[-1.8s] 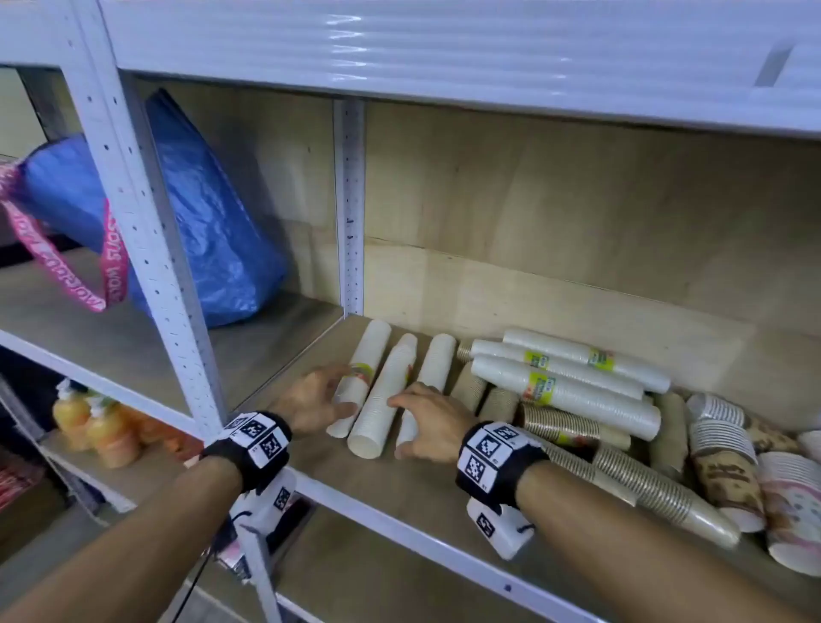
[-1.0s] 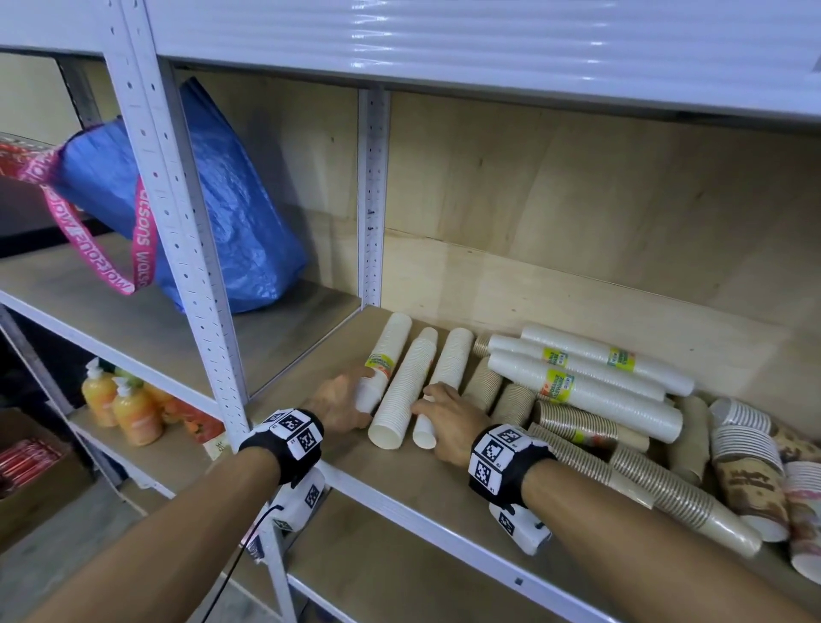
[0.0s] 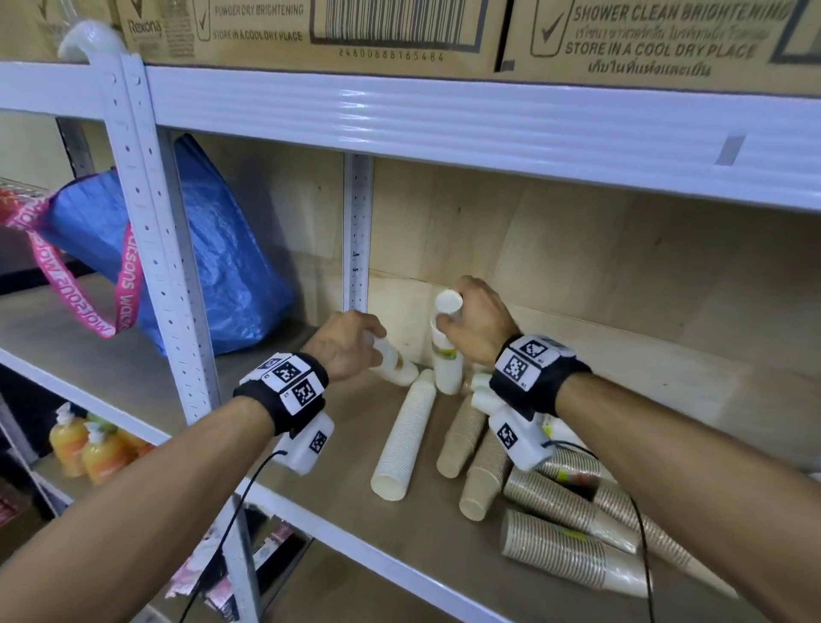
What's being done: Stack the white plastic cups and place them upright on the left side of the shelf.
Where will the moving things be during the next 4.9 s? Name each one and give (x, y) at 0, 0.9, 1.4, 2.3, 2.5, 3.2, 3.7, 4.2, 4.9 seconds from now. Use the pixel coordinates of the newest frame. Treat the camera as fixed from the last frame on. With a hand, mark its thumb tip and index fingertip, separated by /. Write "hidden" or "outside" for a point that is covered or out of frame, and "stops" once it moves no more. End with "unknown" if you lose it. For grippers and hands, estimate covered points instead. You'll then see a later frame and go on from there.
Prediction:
white plastic cup stack: (389, 361) (345, 323) (352, 319) (348, 318) (348, 319) (350, 319) (349, 317) (358, 317) (358, 317)
white plastic cup stack: (446, 347) (383, 302) (376, 297) (371, 298) (371, 300) (373, 300) (373, 299) (387, 315) (387, 315)
white plastic cup stack: (554, 430) (554, 430) (554, 430) (554, 430) (554, 430) (554, 430) (554, 430) (554, 430) (540, 410)
left hand: (378, 353)/(382, 333) (354, 270)/(359, 256) (366, 269)/(364, 257) (363, 271)/(361, 261) (364, 269)/(361, 257) (365, 268)/(365, 256) (368, 266)/(368, 255) (436, 267)/(429, 240) (438, 415)/(432, 377)
right hand: (443, 312)/(451, 299) (392, 272)/(400, 265) (378, 274)/(387, 261) (374, 273)/(375, 272) (373, 275)/(377, 264) (373, 276)/(382, 270) (374, 277)/(384, 257) (414, 290)/(424, 280) (484, 399)/(490, 376)

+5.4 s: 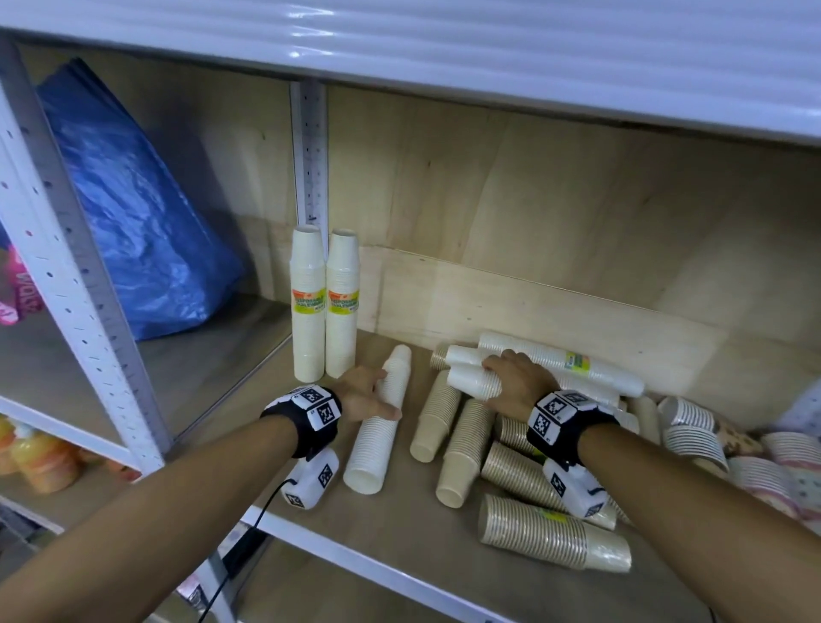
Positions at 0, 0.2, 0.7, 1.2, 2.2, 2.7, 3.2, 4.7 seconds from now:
white plastic cup stack: (378, 421) (379, 421) (382, 420) (395, 350) (383, 333) (383, 335) stops
white plastic cup stack: (526, 398) (529, 398) (532, 394) (508, 321) (419, 332) (419, 338) stops
left hand: (401, 412)/(382, 369) (403, 420)/(382, 372) (401, 418)/(385, 371) (399, 366)/(390, 333) (389, 361)/(373, 319) (397, 328)/(381, 282) (402, 262)/(400, 245) (407, 270)/(407, 261)
right hand: (485, 398)/(484, 362) (495, 401)/(487, 365) (494, 395)/(487, 358) (471, 315)/(478, 280) (411, 307)/(433, 286) (412, 266)/(427, 251) (417, 260)/(417, 263) (413, 259)/(422, 265)

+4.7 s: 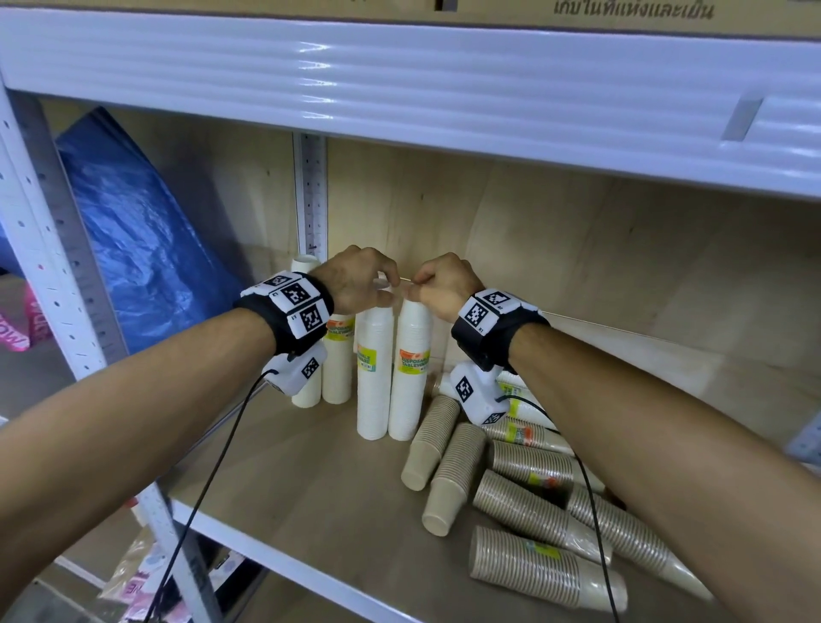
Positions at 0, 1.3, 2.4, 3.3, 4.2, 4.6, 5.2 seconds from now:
white plastic cup stack: (373, 366) (375, 362) (277, 354) (293, 358) stops
white plastic cup stack: (409, 367) (411, 365) (318, 355) (330, 351) stops
white plastic cup stack: (523, 402) (523, 402) (523, 402) (523, 402) (523, 402) (568, 375) (564, 374)
left hand: (397, 297)/(398, 289) (392, 294)/(397, 281) (287, 283)/(294, 270) (389, 246)/(391, 231) (488, 373)/(490, 351) (463, 402)/(477, 383) (464, 398)/(479, 380)
right hand: (403, 287)/(413, 292) (407, 287)/(412, 284) (314, 275)/(326, 270) (415, 265)/(425, 251) (612, 399)/(608, 367) (615, 417)/(611, 394) (612, 414)/(603, 393)

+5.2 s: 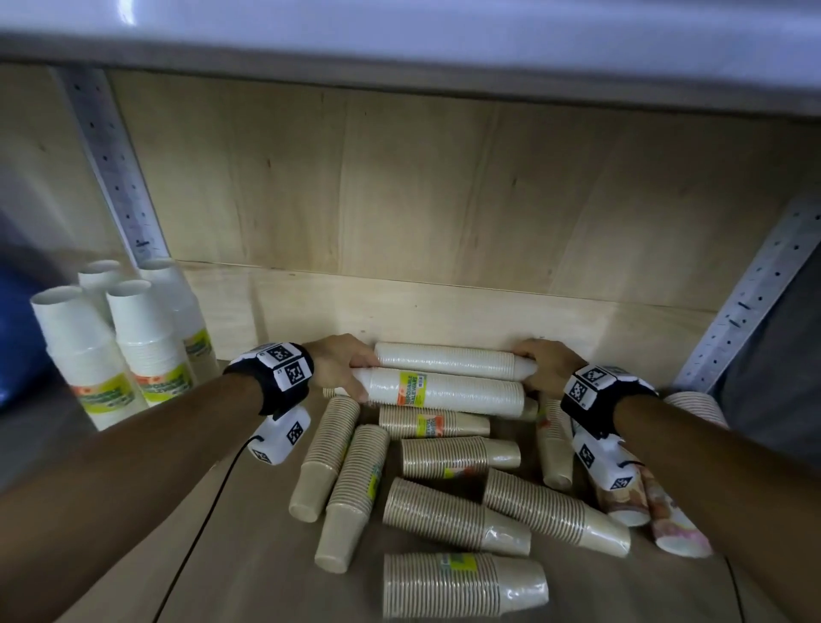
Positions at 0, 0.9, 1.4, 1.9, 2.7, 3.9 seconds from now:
white plastic cup stack: (436, 390) (379, 356) (243, 337) (214, 390) (213, 408) (211, 403)
white plastic cup stack: (454, 360) (438, 327) (323, 320) (253, 380) (243, 408) (234, 412)
left hand: (363, 400)/(381, 373) (364, 264)/(367, 242) (261, 221)/(258, 197) (238, 281)/(244, 252) (238, 297)/(246, 277) (230, 298)/(249, 279)
right hand: (521, 382)/(511, 359) (473, 286)/(462, 253) (342, 225)/(326, 181) (270, 280)/(259, 242) (267, 290)/(260, 271) (261, 288)/(252, 288)

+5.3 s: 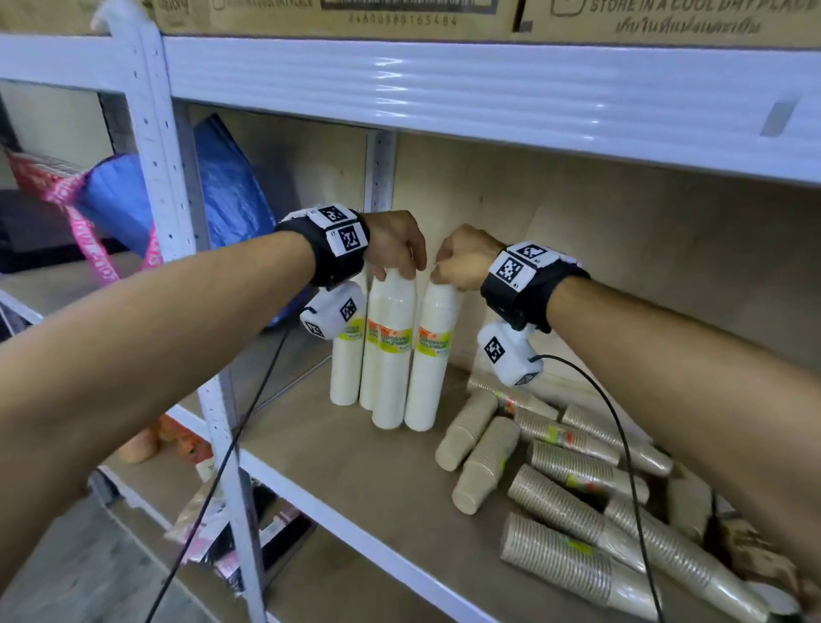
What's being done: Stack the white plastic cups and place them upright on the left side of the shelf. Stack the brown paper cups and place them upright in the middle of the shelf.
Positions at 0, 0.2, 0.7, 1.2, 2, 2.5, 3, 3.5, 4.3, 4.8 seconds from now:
white plastic cup stack: (394, 347) (364, 348) (332, 353) (332, 336) stops
white plastic cup stack: (431, 351) (402, 356) (366, 357) (378, 319) stops
brown paper cup stack: (466, 429) (466, 429) (466, 429) (466, 429) (466, 429) (464, 429) (469, 426) (468, 420) (449, 394) (452, 403)
brown paper cup stack: (485, 464) (485, 464) (485, 464) (485, 464) (485, 464) (476, 474) (472, 472) (475, 464) (483, 403) (483, 413)
left hand: (412, 274)/(423, 272) (385, 271)/(397, 269) (351, 285)/(365, 286) (377, 254)/(389, 247) (468, 397)/(476, 368) (456, 454)/(458, 414) (449, 457)/(458, 420) (438, 454)/(453, 418) (459, 360)/(469, 346) (465, 368)/(475, 351)
right hand: (435, 275)/(441, 271) (410, 278)/(418, 274) (369, 292)/(378, 282) (386, 275)/(389, 269) (486, 429)/(482, 401) (466, 496)/(462, 448) (467, 496)/(466, 457) (469, 503)/(451, 463) (477, 379)/(490, 352) (481, 378)/(491, 356)

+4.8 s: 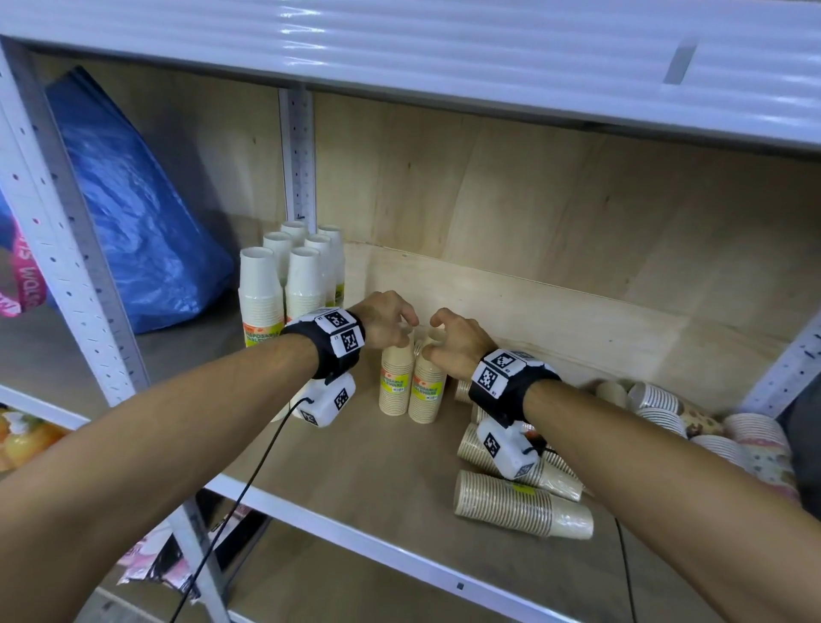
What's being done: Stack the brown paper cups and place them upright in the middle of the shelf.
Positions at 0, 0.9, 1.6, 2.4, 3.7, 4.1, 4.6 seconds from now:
brown paper cup stack: (396, 376) (379, 343) (379, 340) (385, 324) stops
brown paper cup stack: (427, 383) (410, 340) (408, 327) (423, 328) stops
brown paper cup stack: (522, 505) (522, 505) (522, 505) (522, 505) (487, 490) (445, 403) (411, 364)
brown paper cup stack: (518, 462) (518, 462) (518, 462) (518, 462) (533, 458) (501, 422) (449, 376)
left hand: (408, 339)/(416, 322) (387, 300)/(389, 288) (382, 298)/(383, 293) (512, 400)/(515, 384) (471, 505)/(493, 476) (433, 430)/(464, 387) (412, 395)/(416, 348)
right hand: (424, 348)/(432, 325) (416, 317)/(409, 305) (409, 309)/(401, 292) (518, 413)/(514, 394) (536, 472)/(534, 439) (513, 394)/(505, 373) (454, 366)/(447, 341)

